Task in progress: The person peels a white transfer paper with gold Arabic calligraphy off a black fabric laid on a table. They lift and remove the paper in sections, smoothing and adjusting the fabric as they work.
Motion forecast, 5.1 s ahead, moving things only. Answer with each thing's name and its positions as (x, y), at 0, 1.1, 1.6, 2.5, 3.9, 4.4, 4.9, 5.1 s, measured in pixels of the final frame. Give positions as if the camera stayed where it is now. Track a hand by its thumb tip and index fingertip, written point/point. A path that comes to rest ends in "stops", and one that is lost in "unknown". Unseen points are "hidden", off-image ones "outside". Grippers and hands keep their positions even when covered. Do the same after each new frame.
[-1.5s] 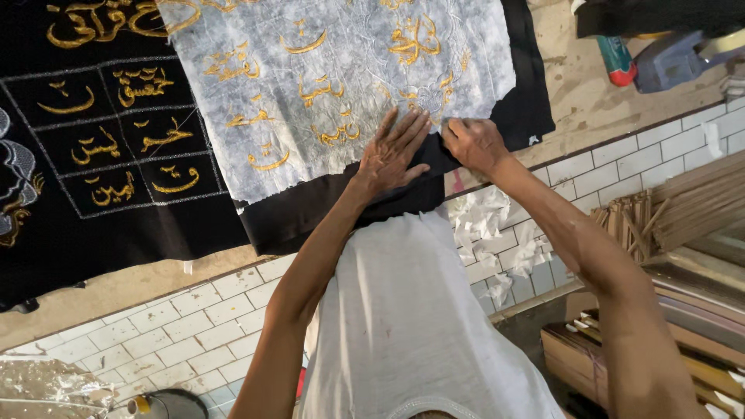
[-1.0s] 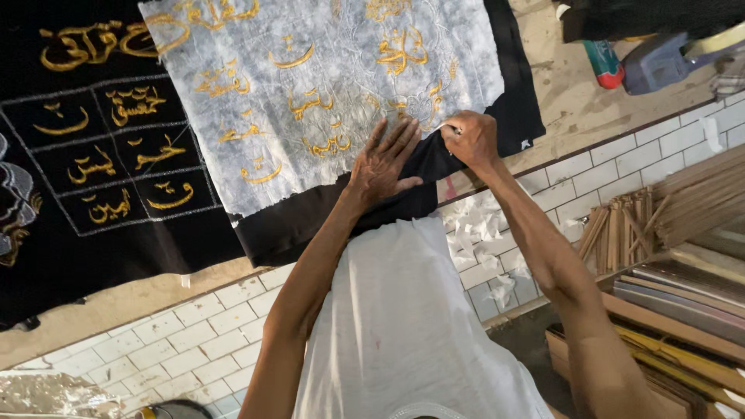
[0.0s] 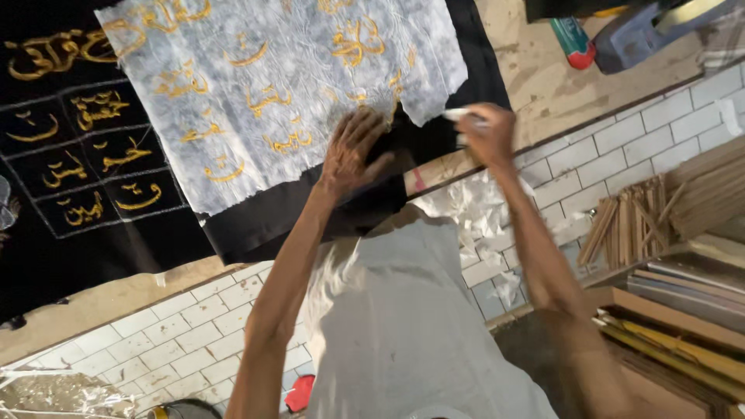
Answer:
black embroidered fabric with white paper backing: (291, 99) (295, 98) (295, 95) (287, 84) (277, 62) (266, 55) (258, 51) (250, 56)
small white paper scrap: (463, 115) (651, 118) hidden hidden hidden hidden hidden hidden
torn white paper strip: hidden (458, 91) (451, 83) (454, 89) (441, 39) (453, 73) (450, 93) (456, 102)
left hand: (391, 156)/(390, 121) (415, 179)/(421, 125) (423, 124)/(432, 77) (433, 95)/(432, 68) outside outside (401, 6)/outside (410, 25)/outside
right hand: (462, 115)/(461, 109) (643, 115)/(640, 107) (439, 85)/(445, 81) (462, 87)/(473, 62) (418, 3)/outside (433, 21)/(432, 22) (419, 29)/(421, 17) (455, 67)/(445, 56)

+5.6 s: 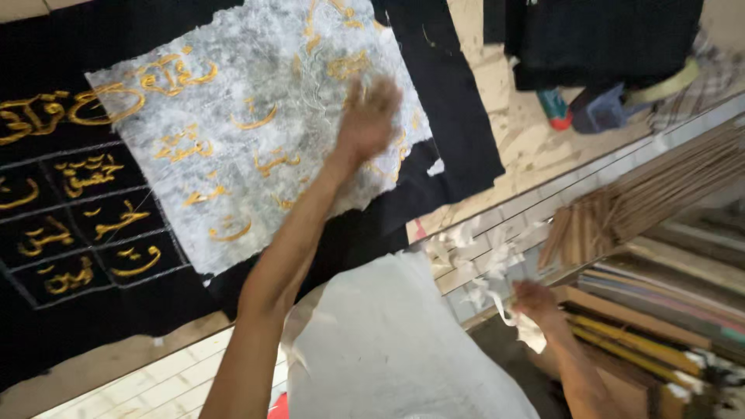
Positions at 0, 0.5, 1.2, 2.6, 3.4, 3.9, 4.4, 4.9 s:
black embroidered fabric with white paper backing: (268, 128) (268, 128) (268, 128) (269, 127) (286, 122) (288, 125) (287, 127) (304, 129)
left hand: (404, 125)/(403, 88) (414, 187)/(419, 153) (315, 160)/(282, 123) (367, 71)/outside (302, 64)/outside (300, 62)/(260, 4) (307, 68)/(267, 2) (310, 67)/(302, 26)
right hand: (502, 291)/(508, 285) (435, 158)/(432, 149) (414, 132)/(419, 120) (342, 13)/(355, 14) (394, 129)/(395, 126) (319, 45)/(301, 13) (325, 53)/(318, 46) (399, 80)/(399, 74)

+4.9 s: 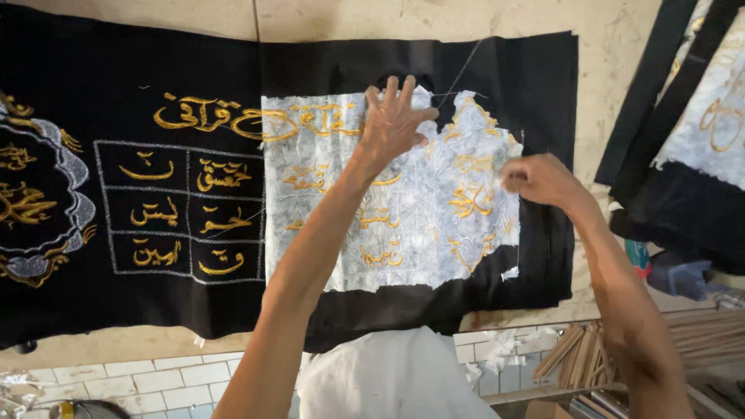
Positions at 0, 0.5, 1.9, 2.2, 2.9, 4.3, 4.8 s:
black embroidered fabric with white paper backing: (402, 192) (397, 196) (399, 194) (401, 187) (396, 166) (402, 170) (329, 184)
crumpled white paper scrap: (510, 183) (462, 117) (463, 107) (463, 105) hidden hidden hidden
long white paper strip: hidden hidden (259, 113) (100, 102) (522, 291) (558, 321) (558, 321)
left hand: (426, 141)/(436, 109) (438, 149)/(427, 121) (219, 51)/(206, 66) (16, 46)/outside (518, 308)/(526, 298) (348, 279)/(341, 268) (233, 212)/(228, 209)
right hand: (499, 180)/(500, 174) (446, 113)/(458, 109) (452, 92)/(449, 95) (453, 89)/(449, 92) (510, 254)/(499, 251) (567, 256)/(575, 255) (411, 288)/(419, 264)

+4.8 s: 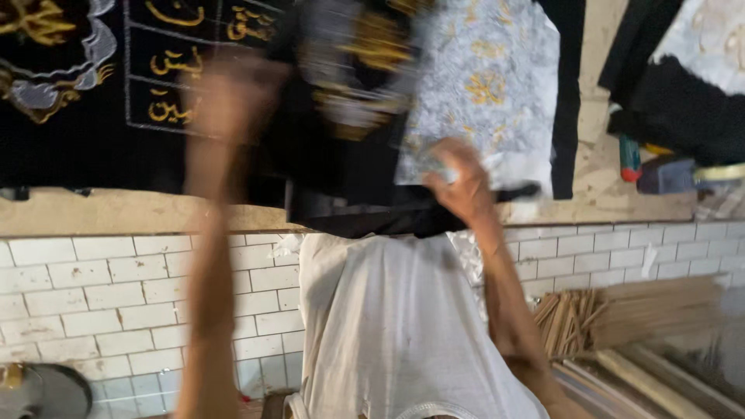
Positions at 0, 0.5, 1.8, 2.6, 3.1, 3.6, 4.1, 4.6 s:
black embroidered fabric with white paper backing: (343, 87) (132, 72) (155, 84) stops
black embroidered fabric with white paper backing: (466, 87) (466, 87) (466, 87) (466, 87) (466, 87) (470, 104) (469, 111) (457, 122)
long white paper strip: (524, 207) (524, 207) (524, 207) (524, 207) (524, 207) (524, 207) (524, 207) (556, 211)
torn white paper piece: hidden hidden (505, 169) (504, 168) (496, 170) (492, 164) (517, 170) (544, 200)
left hand: (257, 74)/(250, 75) (177, 115)/(116, 86) (384, 185)/(382, 148) (367, 184)/(361, 142) (413, 196)/(413, 153) (431, 201)/(440, 163) stops
right hand: (425, 180)/(435, 153) (515, 191)/(541, 168) (415, 189)/(427, 162) (438, 149)/(434, 148) (442, 195)/(456, 170) (490, 159)/(493, 156) (498, 182)/(514, 158) (559, 201)/(565, 199)

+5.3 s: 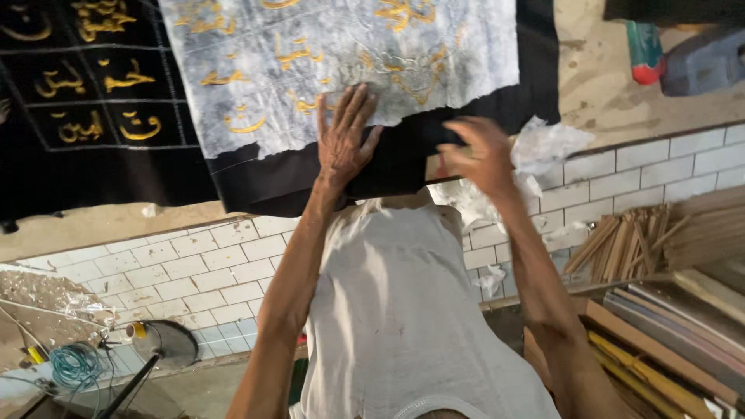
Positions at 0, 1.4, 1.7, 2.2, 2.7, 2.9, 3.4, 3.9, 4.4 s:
black embroidered fabric with white paper backing: (343, 64) (333, 32) (327, 28) (312, 34) (314, 40) (308, 44) (312, 42) (338, 26) (335, 24)
torn white paper strip: hidden hidden outside (475, 54) (465, 6) (469, 48) (499, 308) hidden hidden
left hand: (379, 127)/(374, 95) (418, 23)/outside outside outside outside (468, 8)/outside outside outside outside
right hand: (449, 150)/(454, 131) (506, 23)/outside outside (472, 77)/(473, 67) outside (483, 40)/(492, 35) (497, 316)/(504, 297) outside outside

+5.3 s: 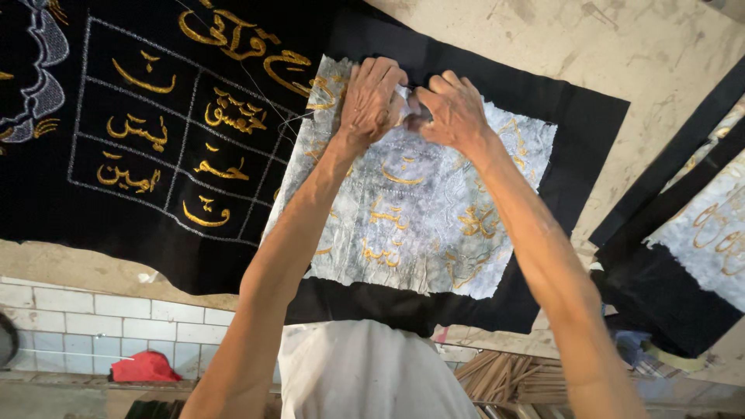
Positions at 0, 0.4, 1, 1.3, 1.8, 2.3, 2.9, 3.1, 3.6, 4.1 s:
crumpled white paper piece: hidden (460, 106) (475, 130) (469, 133) (592, 127) (492, 122) (475, 130) (478, 164) (581, 213) (477, 385)
left hand: (402, 95)/(402, 82) (397, 83)/(404, 77) (431, 145)/(439, 127) (436, 154)/(429, 151) (437, 149)/(429, 148) (447, 118)/(447, 84) (407, 74)/(406, 79) (415, 149)/(415, 152) (413, 154)/(416, 150) (425, 266)/(438, 259)
right hand: (419, 124)/(419, 105) (468, 144)/(470, 141) (489, 156)/(492, 127) (458, 152)/(470, 147) (576, 123)/(589, 134) (478, 127)/(497, 133) (467, 117)/(465, 106) (451, 164)/(461, 143) (570, 193)/(576, 196) (489, 358)/(494, 359)

